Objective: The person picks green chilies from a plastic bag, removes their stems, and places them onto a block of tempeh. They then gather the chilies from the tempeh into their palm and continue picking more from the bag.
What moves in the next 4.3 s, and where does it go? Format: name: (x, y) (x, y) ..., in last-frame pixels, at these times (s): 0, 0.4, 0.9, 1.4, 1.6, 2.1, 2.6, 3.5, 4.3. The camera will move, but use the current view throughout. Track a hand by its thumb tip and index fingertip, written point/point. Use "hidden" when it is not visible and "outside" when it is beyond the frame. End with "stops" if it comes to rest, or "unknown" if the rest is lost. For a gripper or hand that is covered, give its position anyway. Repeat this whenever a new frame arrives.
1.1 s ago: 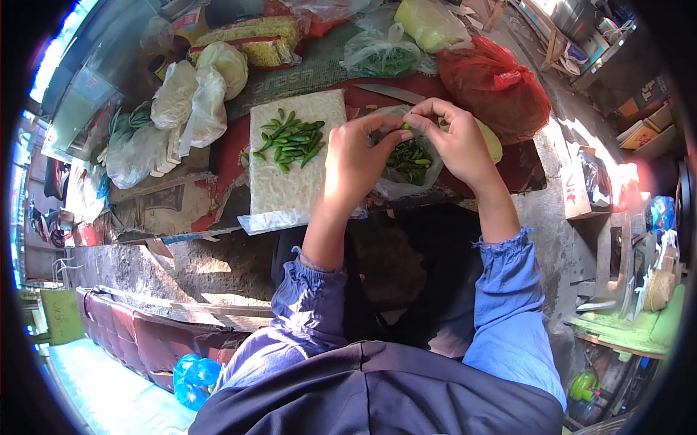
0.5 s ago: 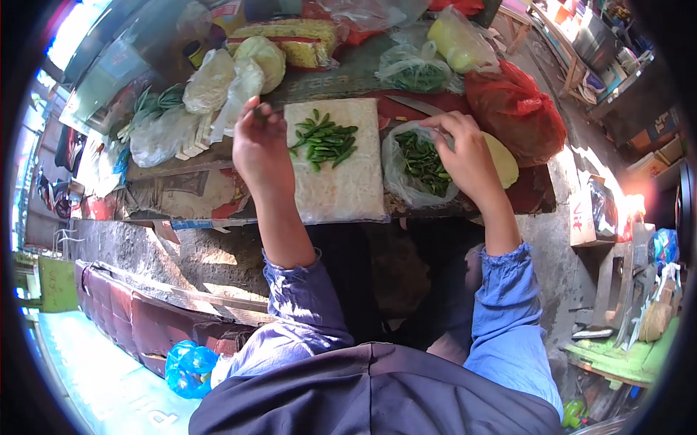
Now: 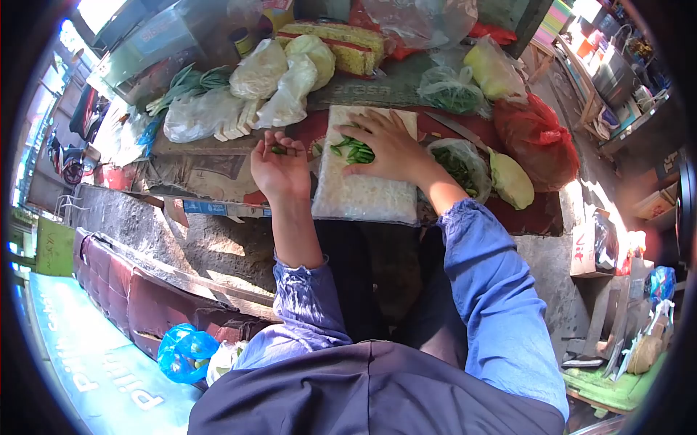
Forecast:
bunch of green chilies: (357, 151) (360, 137) (392, 100) (353, 136) (352, 143) (361, 140) (354, 138) (268, 148) (313, 142)
left hand: (258, 142)/(267, 133) (274, 140)/(283, 132) (315, 122)/(336, 107) (337, 123)/(356, 110) (337, 122)/(350, 110) (341, 122)/(352, 110) (333, 123)/(342, 108) (243, 139)/(245, 123) (290, 128)/(297, 114)
right hand: (347, 173)/(341, 125) (349, 141)/(356, 134) (369, 90)/(372, 98) (335, 136)/(337, 126) (330, 128)/(340, 121) (362, 90)/(343, 109) (381, 81)/(359, 84) (365, 141)/(360, 135) (356, 124)/(370, 129)

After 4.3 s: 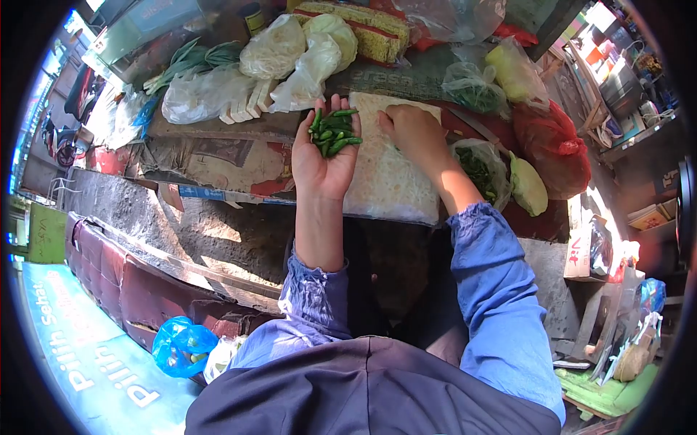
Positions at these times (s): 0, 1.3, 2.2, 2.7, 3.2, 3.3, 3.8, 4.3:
bunch of green chilies: (332, 130) (394, 143) (351, 129) (335, 127) (367, 160) (368, 173) (407, 234) (415, 325)
left hand: (308, 114)/(317, 99) (381, 117)/(397, 107) (334, 113)/(335, 98) (316, 112)/(319, 97) (347, 138)/(352, 124) (349, 152)/(356, 136) (398, 201)/(411, 197) (416, 282)/(435, 288)
right hand: (379, 115)/(392, 120) (410, 65)/(397, 99) (385, 144)/(392, 136) (471, 125)/(476, 131) (441, 161)/(444, 152) (441, 164)/(444, 155) (431, 243)/(420, 231) (445, 326)/(428, 303)

